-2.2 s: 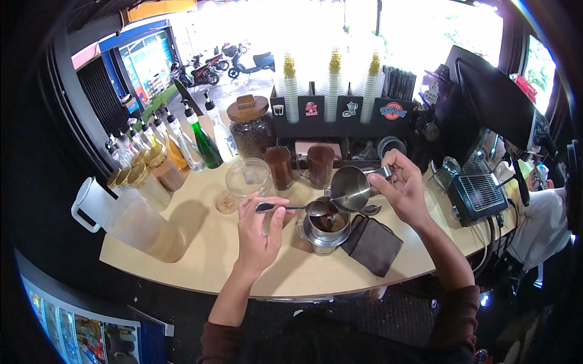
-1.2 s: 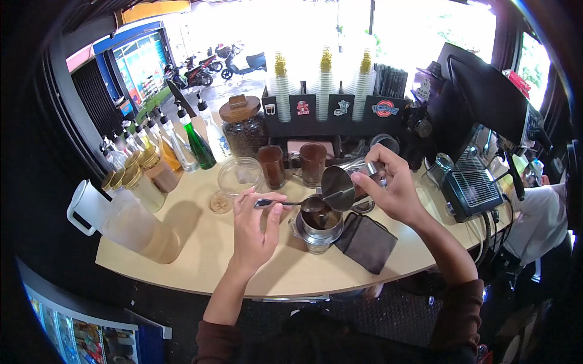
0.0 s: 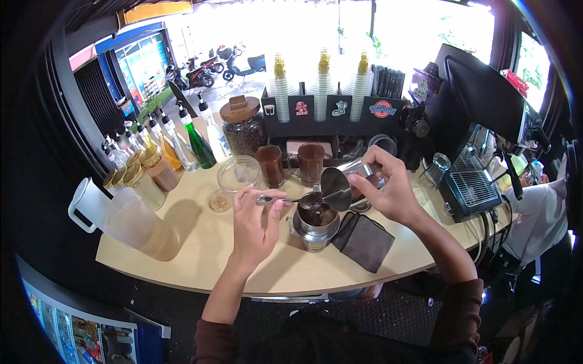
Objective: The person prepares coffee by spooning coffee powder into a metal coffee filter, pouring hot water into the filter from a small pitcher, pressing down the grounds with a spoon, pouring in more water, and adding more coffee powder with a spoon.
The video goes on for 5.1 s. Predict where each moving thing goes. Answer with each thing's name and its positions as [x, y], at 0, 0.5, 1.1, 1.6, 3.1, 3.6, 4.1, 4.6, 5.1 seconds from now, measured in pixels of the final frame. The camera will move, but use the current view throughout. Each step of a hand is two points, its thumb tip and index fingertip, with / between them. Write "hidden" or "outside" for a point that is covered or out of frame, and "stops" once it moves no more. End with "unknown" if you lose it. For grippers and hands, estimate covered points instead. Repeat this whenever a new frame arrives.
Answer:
small steel pitcher: [343, 185] [342, 183] [331, 180] [361, 192] [403, 218] stops
metal spoon: [291, 200] [267, 194] [263, 205] [287, 211] [325, 219] [331, 218] [330, 217] [332, 222] [337, 230]
metal coffee filter: [317, 217] [317, 217] [317, 217] [317, 217] [315, 214] [314, 209] [316, 204] stops
left hand: [278, 202]/[281, 197] [256, 197]/[259, 191] [252, 207]/[254, 203] [275, 212]/[278, 206] [329, 235]/[305, 200] [329, 228]/[301, 194] [328, 226]/[299, 190] [328, 225]/[303, 186] [325, 228]/[310, 186]
right hand: [352, 178]/[364, 174] [350, 176]/[361, 171] [340, 171]/[352, 166] [372, 179]/[387, 178] [333, 222]/[329, 210] [334, 227]/[332, 217] [325, 241]/[326, 228] [330, 243]/[328, 232] [338, 240]/[337, 229]

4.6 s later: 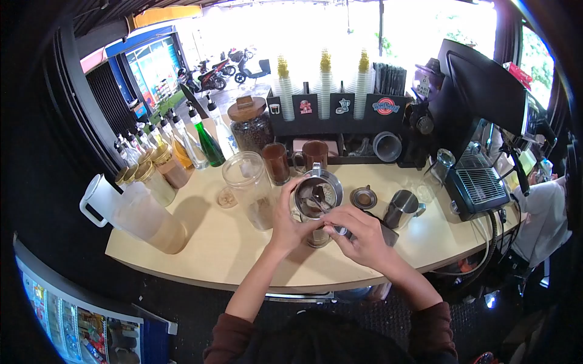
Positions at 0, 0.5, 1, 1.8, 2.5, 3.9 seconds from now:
metal spoon: [326, 211] [332, 220] [332, 221] [336, 217] [392, 196] [354, 237]
left hand: [327, 218]/[302, 179] [324, 221]/[309, 178] [319, 225]/[312, 181] [315, 226]/[314, 180] [316, 215]/[308, 173] [321, 222]/[313, 176]
right hand: [325, 233]/[323, 221] [334, 231]/[333, 219] [337, 224]/[335, 218] [337, 223]/[334, 217] [414, 198]/[404, 195] [420, 208]/[418, 212]

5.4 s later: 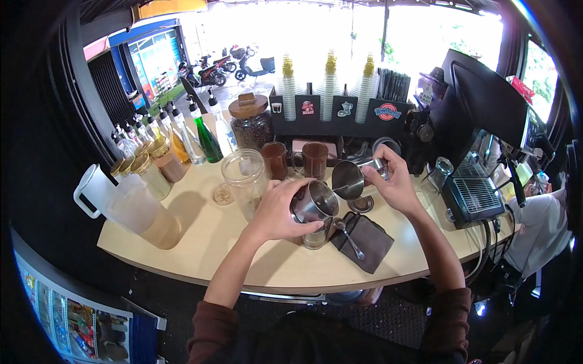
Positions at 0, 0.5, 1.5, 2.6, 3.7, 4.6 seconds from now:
small steel pitcher: [354, 177] [351, 177] [342, 174] [338, 170] [354, 174] [403, 211]
metal coffee filter: hidden [315, 202] [313, 204] [307, 197] [311, 196] [303, 194]
right hand: [364, 167]/[374, 168] [360, 168]/[370, 167] [348, 166]/[361, 164] [346, 159]/[360, 157] [362, 163]/[375, 163] [417, 202]/[421, 206]

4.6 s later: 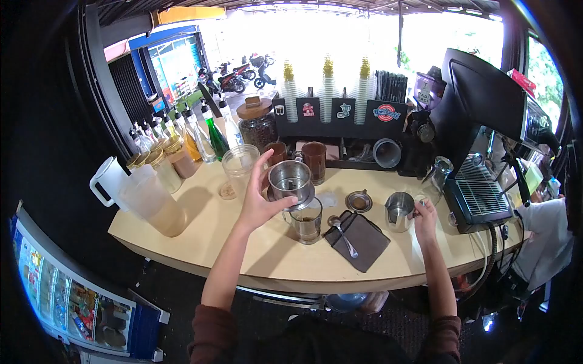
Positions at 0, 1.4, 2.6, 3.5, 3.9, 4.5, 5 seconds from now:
small steel pitcher: [399, 210] [398, 211] [368, 211] stops
metal coffee filter: [291, 184] [303, 201] stops
clear coffee powder jar: [242, 171] [242, 171] [236, 196] [233, 196] [232, 196] [239, 195] [230, 187]
white plastic spoon: hidden hidden hidden hidden hidden [233, 186] [269, 172]
left hand: [297, 200]/[270, 149] [291, 209]/[261, 167] [236, 221]/[220, 185] [234, 223]/[219, 186] [235, 222]/[219, 186] [238, 224]/[225, 188] [242, 220]/[231, 188]
right hand: [415, 202]/[419, 206] [421, 208]/[417, 204] [238, 205]/[239, 199] [233, 202]/[227, 197] [229, 200]/[227, 198] [240, 189]/[238, 186] [286, 178]/[281, 173]

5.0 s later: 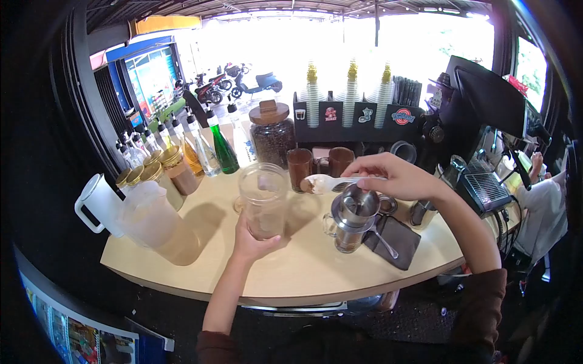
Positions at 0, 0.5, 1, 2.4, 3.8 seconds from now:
white plastic spoon: [336, 181] [398, 182] [393, 190] [382, 188] [388, 186]
left hand: [282, 238]/[261, 203] [297, 231]/[274, 208] stops
right hand: [360, 186]/[348, 181] [415, 193]/[404, 179] [413, 200]/[400, 187] [399, 200]/[389, 184] [406, 201]/[396, 184]

